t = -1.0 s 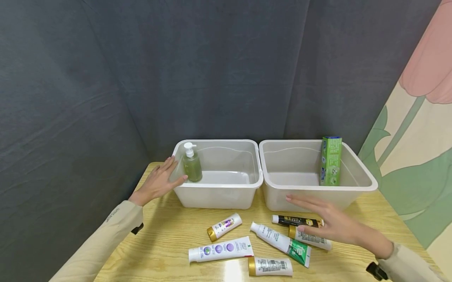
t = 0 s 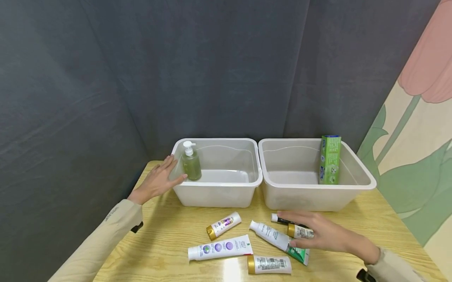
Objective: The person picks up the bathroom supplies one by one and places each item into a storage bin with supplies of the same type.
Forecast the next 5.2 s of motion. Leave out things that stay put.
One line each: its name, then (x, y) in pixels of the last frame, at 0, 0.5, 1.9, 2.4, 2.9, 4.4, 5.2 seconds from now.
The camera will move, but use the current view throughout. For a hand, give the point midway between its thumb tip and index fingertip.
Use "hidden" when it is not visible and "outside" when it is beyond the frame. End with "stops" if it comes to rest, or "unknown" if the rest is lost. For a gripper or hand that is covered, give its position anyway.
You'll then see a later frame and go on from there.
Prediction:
white tube with gold cap: (270, 265) (270, 265) (270, 265) (270, 265) (270, 264) (269, 259) (270, 250)
right hand: (289, 228) (287, 233) (287, 251) (284, 256) (279, 263) (281, 258) (282, 244)

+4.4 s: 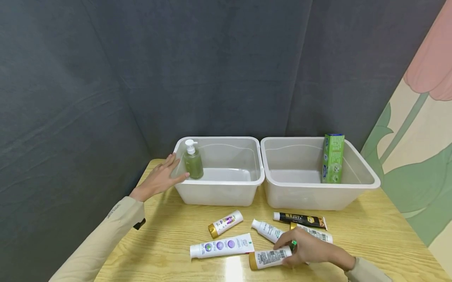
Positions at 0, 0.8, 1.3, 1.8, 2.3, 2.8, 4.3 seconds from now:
white tube with gold cap: (270, 258) (272, 249) (268, 234) (263, 221) (256, 207) (251, 192) (231, 165)
right hand: (283, 257) (283, 243) (282, 231) (279, 217) (273, 202) (269, 188) (247, 163)

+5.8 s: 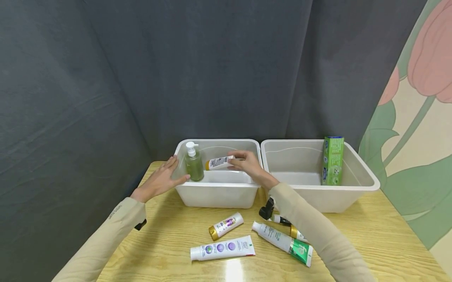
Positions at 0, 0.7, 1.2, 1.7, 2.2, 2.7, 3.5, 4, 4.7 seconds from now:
white tube with gold cap: (221, 163) (219, 168) (223, 174) (225, 178) stops

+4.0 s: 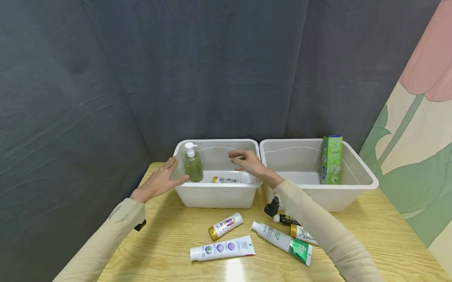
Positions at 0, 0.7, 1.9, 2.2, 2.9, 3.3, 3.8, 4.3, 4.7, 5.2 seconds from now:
right hand: (235, 157) (237, 158) (245, 165) (249, 166) (258, 174) (262, 179) (267, 185) (271, 193) (274, 199) (282, 205)

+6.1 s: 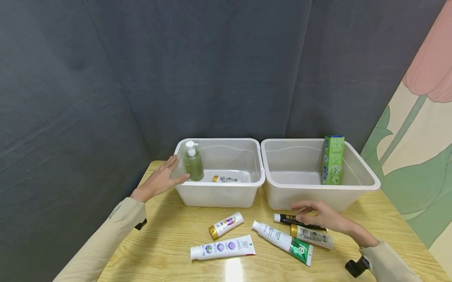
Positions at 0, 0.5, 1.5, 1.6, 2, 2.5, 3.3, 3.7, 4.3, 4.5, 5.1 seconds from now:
white tube with gold cap: (312, 237) (312, 237) (312, 237) (312, 237) (312, 237) (311, 236) (310, 236) (311, 235) (309, 231) (309, 229) (308, 224)
right hand: (300, 213) (310, 217) (327, 224) (327, 225) (330, 229) (327, 235) (326, 240) (327, 238) (328, 227) (329, 226) (328, 219)

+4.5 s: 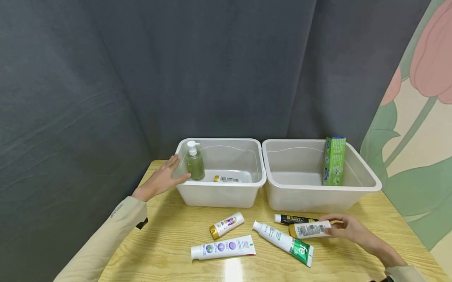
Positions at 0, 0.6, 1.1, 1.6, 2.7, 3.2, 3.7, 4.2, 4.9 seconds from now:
white tube with gold cap: (310, 230) (310, 224) (311, 219) (309, 214) (301, 204) (297, 199) (291, 191) (285, 183) (277, 174)
right hand: (329, 226) (329, 220) (332, 215) (331, 210) (323, 199) (320, 194) (313, 187) (307, 179) (300, 170)

